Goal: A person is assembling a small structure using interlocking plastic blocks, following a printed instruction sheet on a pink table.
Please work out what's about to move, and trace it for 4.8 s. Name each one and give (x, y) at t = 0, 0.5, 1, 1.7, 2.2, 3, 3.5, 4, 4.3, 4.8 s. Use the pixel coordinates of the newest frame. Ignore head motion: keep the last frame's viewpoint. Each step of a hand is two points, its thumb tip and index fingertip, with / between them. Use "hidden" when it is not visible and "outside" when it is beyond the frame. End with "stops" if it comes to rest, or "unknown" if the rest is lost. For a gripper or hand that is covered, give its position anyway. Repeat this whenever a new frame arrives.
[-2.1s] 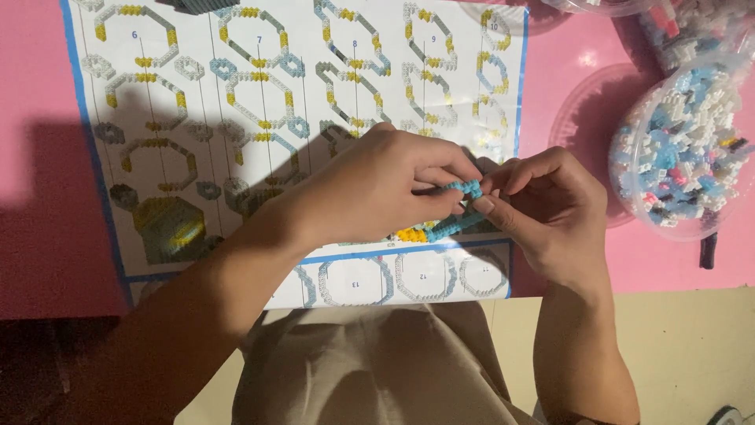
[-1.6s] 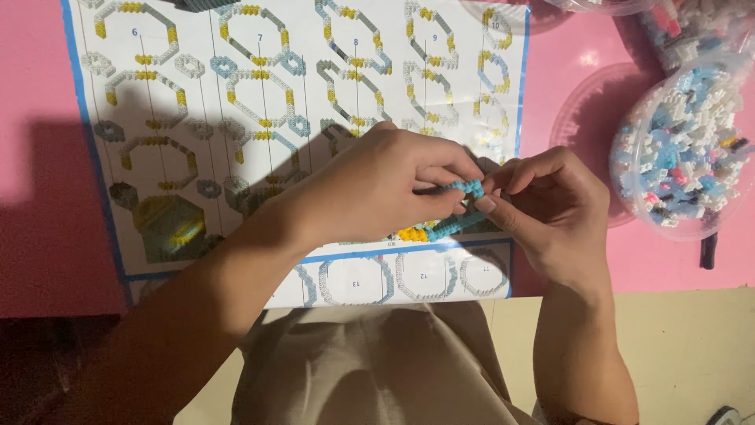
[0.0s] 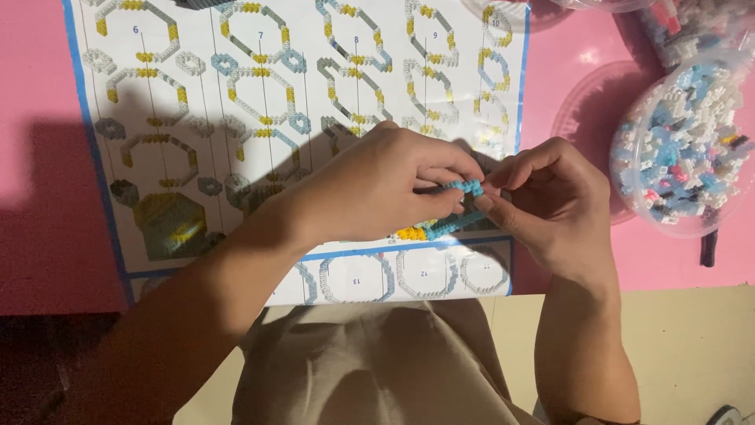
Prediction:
small light blue block: (478, 191) (485, 189) (510, 188) (481, 178) (483, 177) (480, 177) (480, 178) (480, 176) (496, 179) (499, 190)
left hand: (463, 199)/(488, 188) (480, 189)/(486, 181) (469, 173)/(477, 168) (473, 175)/(475, 174) (475, 170)/(477, 172) stops
right hand: (480, 200)/(514, 188) (480, 199)/(503, 187) (505, 195)/(517, 188) (482, 188)/(492, 177) (480, 184)/(496, 175) (481, 183)/(492, 176) (479, 185)/(491, 176) (478, 183)/(490, 176) (493, 186)/(508, 167) (489, 196)/(508, 185)

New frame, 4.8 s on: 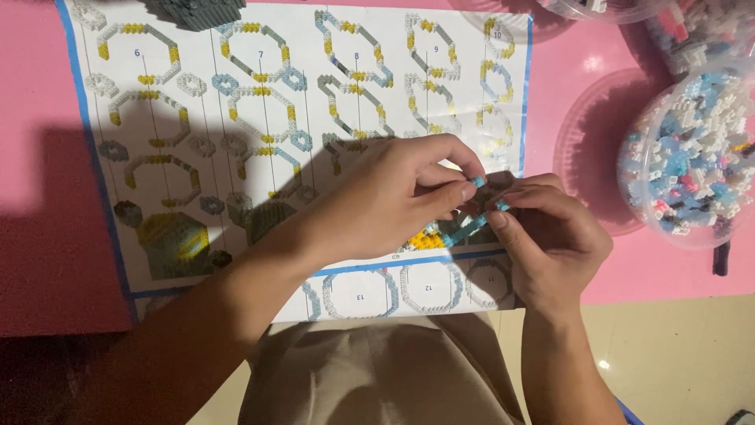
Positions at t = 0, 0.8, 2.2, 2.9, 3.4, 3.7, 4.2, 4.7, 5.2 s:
small light blue block: (501, 205) (490, 198) (486, 195) (482, 197) (481, 192) (481, 189) (478, 186) (485, 194) (486, 200)
left hand: (471, 188)/(473, 188) (473, 190)/(478, 188) (474, 192)/(477, 193) (471, 194)/(481, 191) (469, 194)/(478, 187) (473, 194)/(476, 187) (469, 192)/(479, 182) (474, 202)/(486, 187) (485, 203)/(489, 197)
right hand: (492, 211)/(511, 200) (490, 202)/(498, 197) (485, 200)/(499, 192) (484, 201)/(496, 197) (483, 201)/(490, 192) (482, 197)/(491, 192) (479, 192)/(487, 187) (488, 205)/(493, 197) (483, 214)/(489, 203)

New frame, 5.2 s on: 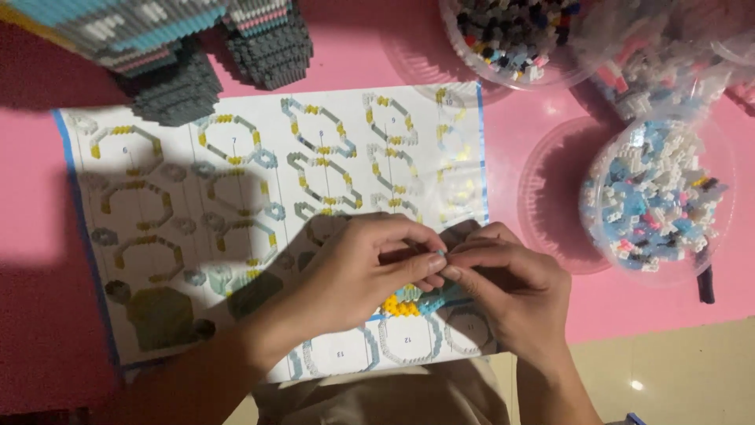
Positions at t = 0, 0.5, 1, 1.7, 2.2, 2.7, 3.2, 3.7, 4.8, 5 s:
small light blue block: (446, 260) (452, 266) (453, 265) (451, 272) (454, 271) (456, 264) stops
left hand: (441, 265)/(449, 256) (445, 273)/(452, 264) (449, 272)/(455, 258) (449, 279)/(451, 270) (453, 271)/(457, 265) (442, 269)/(459, 254) stops
right hand: (444, 273)/(449, 263) (455, 279)/(454, 269) (454, 275)/(460, 268) (453, 286)/(458, 278) (458, 285)/(462, 276) (459, 273)/(465, 266) stops

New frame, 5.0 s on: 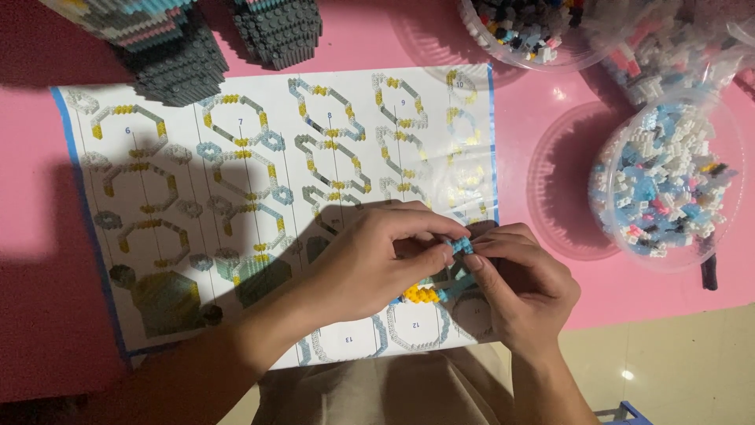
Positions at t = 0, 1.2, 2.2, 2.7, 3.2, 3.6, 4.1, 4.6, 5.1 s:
blue and yellow block ring: (434, 274) (430, 259) (431, 263) stops
left hand: (452, 249)/(471, 237) (449, 233)/(471, 219) (452, 240)/(474, 225) (452, 242)/(476, 227) (451, 242)/(476, 230) (452, 243)/(477, 230) (453, 245)/(475, 233) (454, 246)/(472, 235) (464, 251)/(469, 239)

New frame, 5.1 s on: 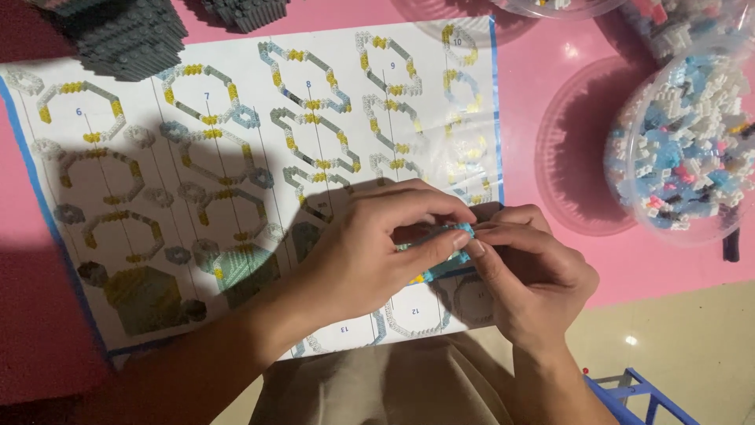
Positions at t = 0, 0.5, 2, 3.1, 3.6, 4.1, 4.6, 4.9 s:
blue and yellow block ring: (432, 253) (434, 254) (438, 242) (433, 235) stops
small light blue block: (470, 234) (466, 234) (485, 237) (476, 232) stops
left hand: (463, 235)/(469, 221) (461, 234)/(471, 223) (461, 216)/(475, 205) (461, 231)/(476, 211) stops
right hand: (470, 242)/(480, 235) (466, 244)/(473, 235) (483, 245)/(492, 235) (480, 239)/(509, 246) stops

